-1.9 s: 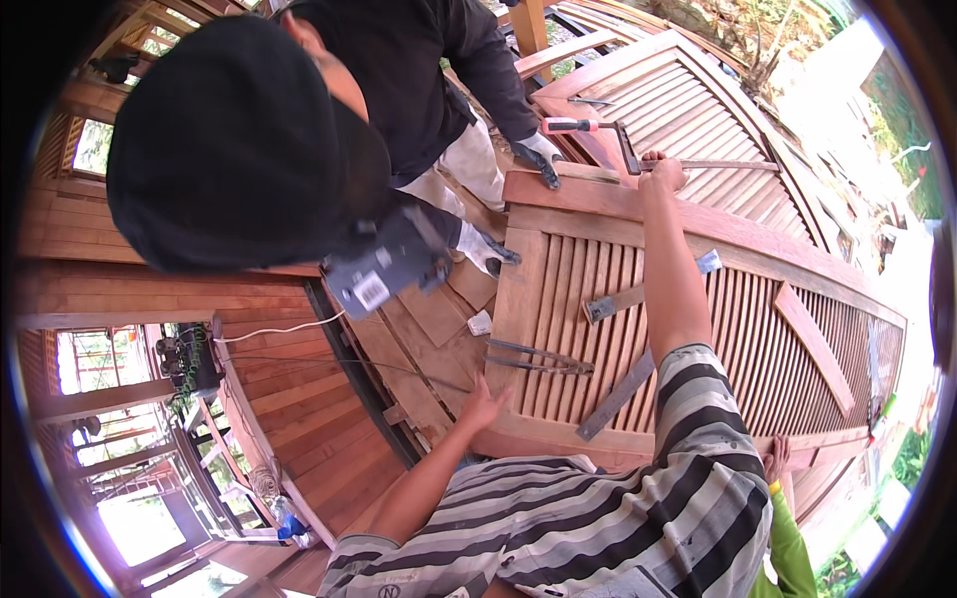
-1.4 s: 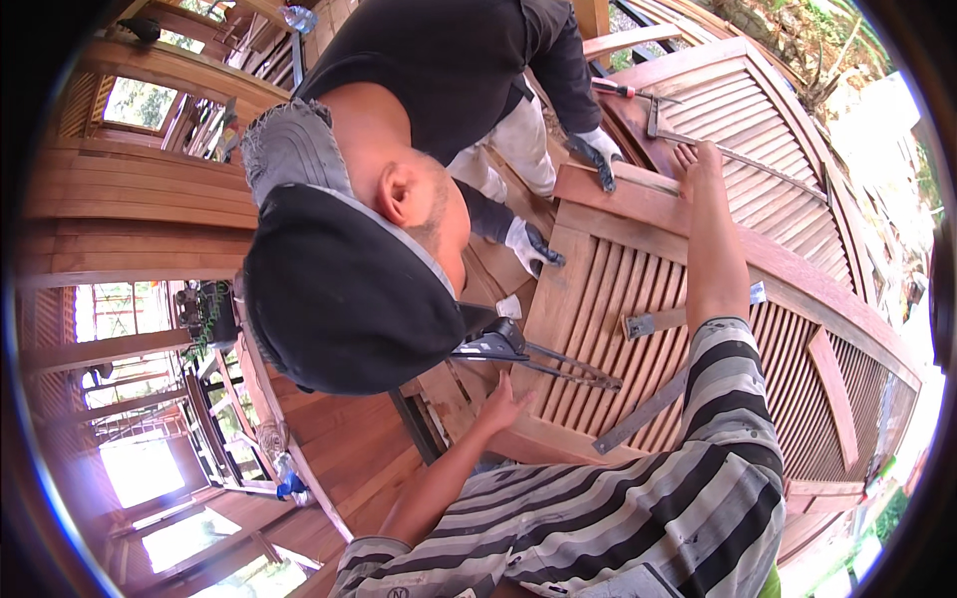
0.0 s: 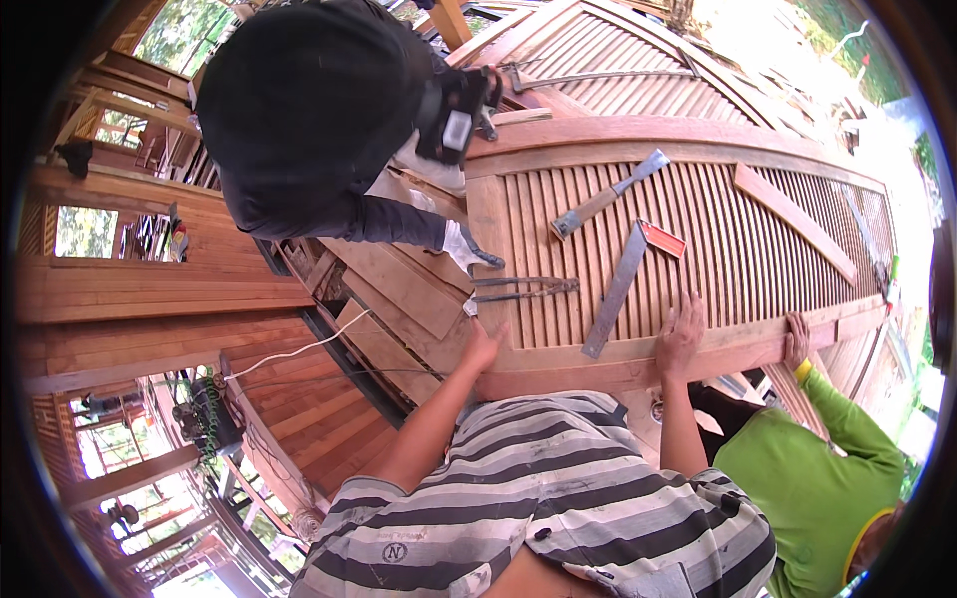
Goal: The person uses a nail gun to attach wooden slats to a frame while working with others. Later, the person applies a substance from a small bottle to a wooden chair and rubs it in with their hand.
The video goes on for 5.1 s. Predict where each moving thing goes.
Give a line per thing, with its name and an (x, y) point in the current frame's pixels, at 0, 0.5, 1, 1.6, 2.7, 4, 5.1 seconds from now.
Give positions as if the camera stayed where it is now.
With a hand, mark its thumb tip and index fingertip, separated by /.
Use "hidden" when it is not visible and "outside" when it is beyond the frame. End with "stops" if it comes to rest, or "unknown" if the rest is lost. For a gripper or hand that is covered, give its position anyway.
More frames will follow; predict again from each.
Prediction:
left hand: (509, 324)/(473, 314) (510, 325)/(476, 314) (519, 323)/(493, 323) (415, 354)/(417, 348) (250, 210)/(260, 207) (246, 143)/(253, 143) (238, 117)/(246, 117)
right hand: (675, 313)/(688, 294) (678, 315)/(691, 299) (681, 310)/(692, 299) (479, 308)/(483, 307) (246, 228)/(248, 196) (230, 162)/(242, 130) (223, 131)/(234, 114)

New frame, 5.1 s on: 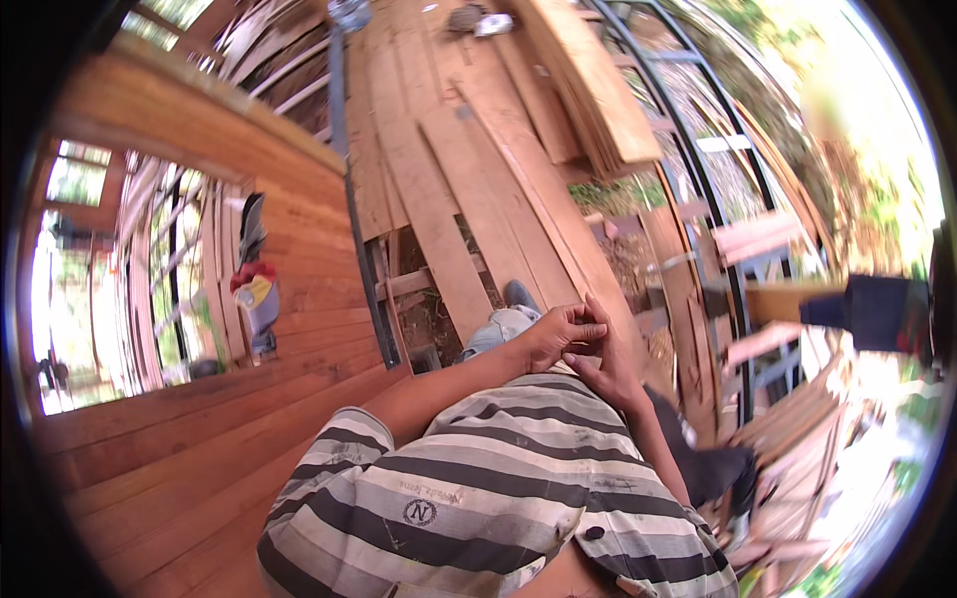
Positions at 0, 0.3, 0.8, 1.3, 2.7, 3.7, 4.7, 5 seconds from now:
pneumatic nail gun: hidden hidden (232, 169) (232, 169) (232, 169) (235, 167) (186, 86) (193, 55)
yellow air hose: hidden hidden hidden hidden (159, 100) (159, 100) (169, 89) (173, 50)
left hand: (600, 332)/(604, 327) (500, 164)/(505, 168) (406, 24)/(412, 29) outside (196, 64)/(199, 63) (240, 179)/(249, 183) (194, 99)/(201, 94) (197, 69)/(202, 64)
right hand: (567, 359)/(591, 300) (476, 194)/(481, 146) (387, 25)/(392, 21) outside (194, 61)/(192, 70) (213, 97)/(217, 100) (192, 85)/(197, 88) (191, 61)/(198, 62)

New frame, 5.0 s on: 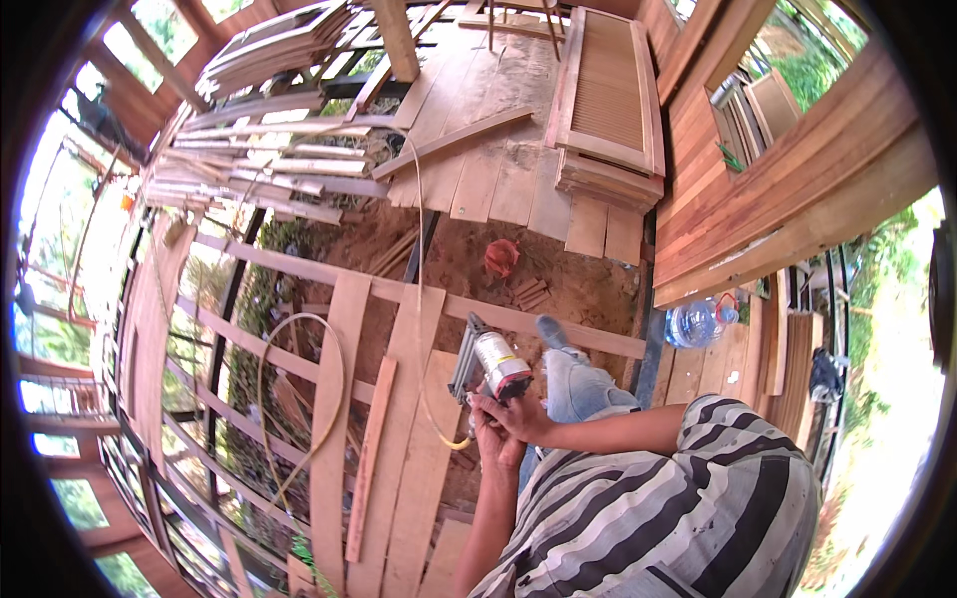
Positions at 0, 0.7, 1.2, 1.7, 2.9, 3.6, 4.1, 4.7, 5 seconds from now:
pneumatic nail gun: (489, 371) (745, 107) (902, 226) (687, 105) outside outside outside outside outside
yellow air hose: (420, 299) (753, 27) (838, 231) outside (860, 521) outside outside outside outside
left hand: (468, 401)/(486, 383) (514, 305)/(537, 318) (320, 143)/(339, 133) outside unknown
right hand: (476, 401)/(486, 392) (782, 100)/(761, 110) unknown

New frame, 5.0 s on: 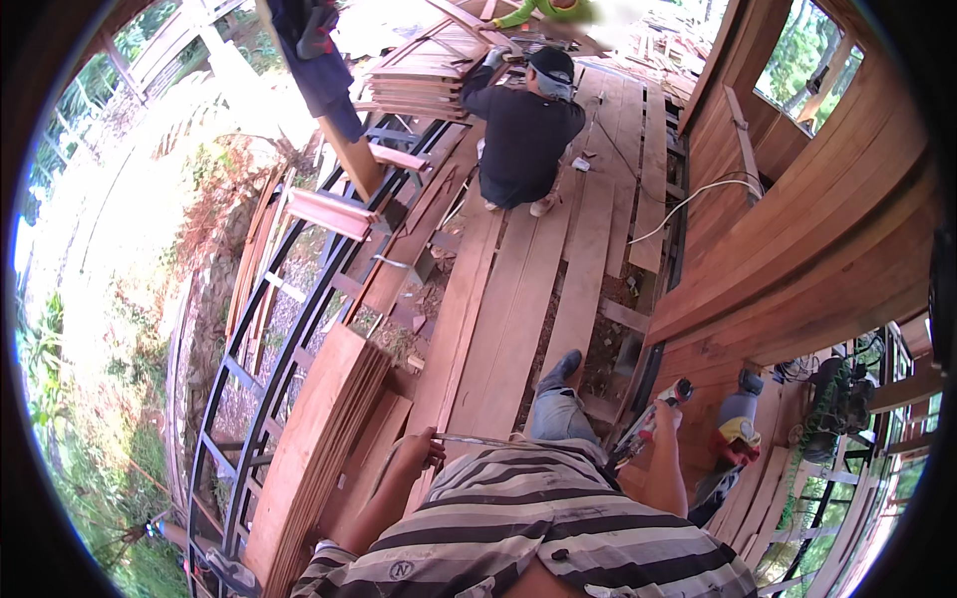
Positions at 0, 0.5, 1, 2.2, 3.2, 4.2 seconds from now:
pneumatic nail gun: (656, 414) (685, 274) (700, 170) (647, 91) (629, 62) (620, 56)
yellow air hose: (481, 441) (567, 289) (623, 169) (640, 109) (617, 129) (613, 120)
left hand: (434, 428)/(443, 446) (533, 269)/(509, 277) (581, 168)/(578, 185) (624, 91)/(618, 98) (564, 58)/(563, 62) (549, 58)/(547, 61)
right hand: (657, 398)/(657, 404) (680, 262)/(681, 270) (694, 162)/(698, 169) (640, 90)/(641, 90) (639, 66)/(640, 66) (628, 59)/(632, 58)

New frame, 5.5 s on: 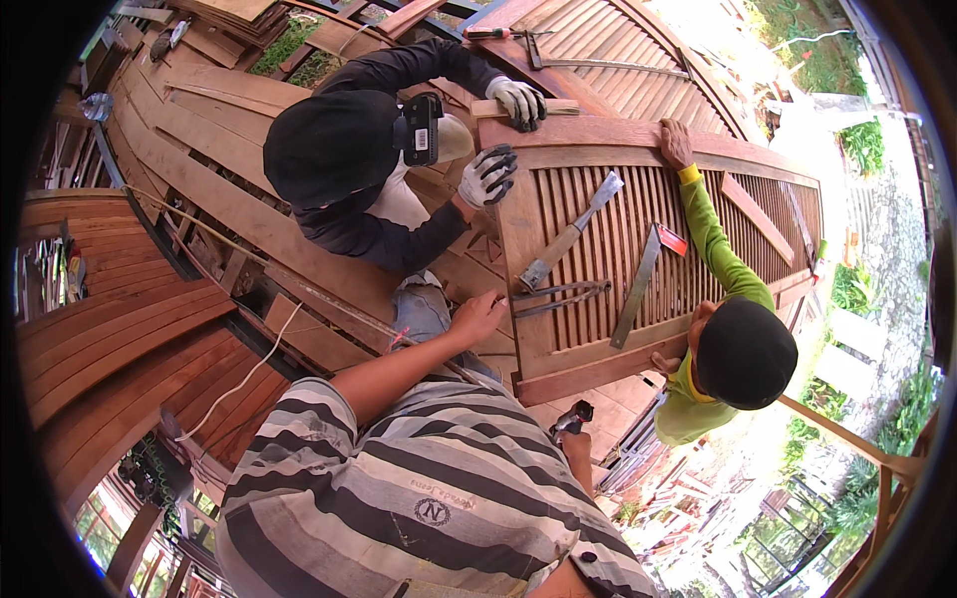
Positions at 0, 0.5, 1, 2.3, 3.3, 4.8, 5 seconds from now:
pneumatic nail gun: (571, 423) (575, 423) (584, 421) (626, 195) (578, 167) (574, 176) (557, 171)
yellow air hose: (449, 363) (452, 368) (453, 382) (508, 319) (480, 306) (466, 317) (458, 319)
left hand: (505, 301)/(497, 302) (498, 290)/(498, 300) (482, 263)/(488, 273) (515, 186)/(516, 155) (500, 171)/(503, 148) (492, 176)/(496, 146) (477, 181)/(468, 148)
right hand: (562, 432)/(564, 440) (566, 430)/(573, 432) (570, 430)/(585, 428) (619, 199)/(620, 203) (567, 173)/(571, 179) (562, 178)/(562, 196) (542, 176)/(545, 195)

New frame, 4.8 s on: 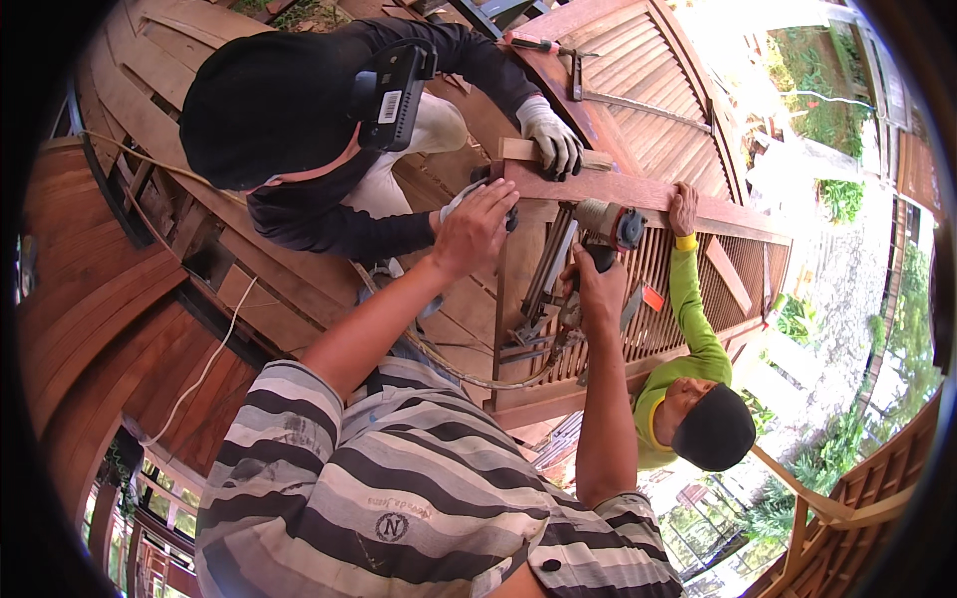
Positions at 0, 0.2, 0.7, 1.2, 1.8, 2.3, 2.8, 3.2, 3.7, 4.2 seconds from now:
pneumatic nail gun: (591, 247) (577, 241) (564, 237) (570, 237) (629, 344) (652, 280) (662, 241) (663, 235) (663, 237) (632, 363)
yellow air hose: (464, 377) (457, 381) (452, 382) (438, 381) (449, 361) (524, 367) (555, 336) (558, 333) (549, 338) (487, 404)
left hand: (502, 222)/(514, 191) (485, 224)/(480, 185) (458, 227)/(451, 199) (424, 237)/(420, 227) (512, 180)/(500, 183) (505, 168)/(480, 155) (588, 182)/(549, 169) (590, 186)/(551, 170) (580, 197)/(552, 184) (548, 267)/(548, 247)
right hand: (578, 247)/(574, 264) (561, 245)/(558, 263) (548, 240)/(546, 260) (558, 241)/(557, 259) (624, 346)/(620, 345) (643, 279)/(636, 284) (654, 240)/(647, 249) (653, 237)/(648, 249) (656, 239)/(650, 248) (630, 360)/(622, 365)

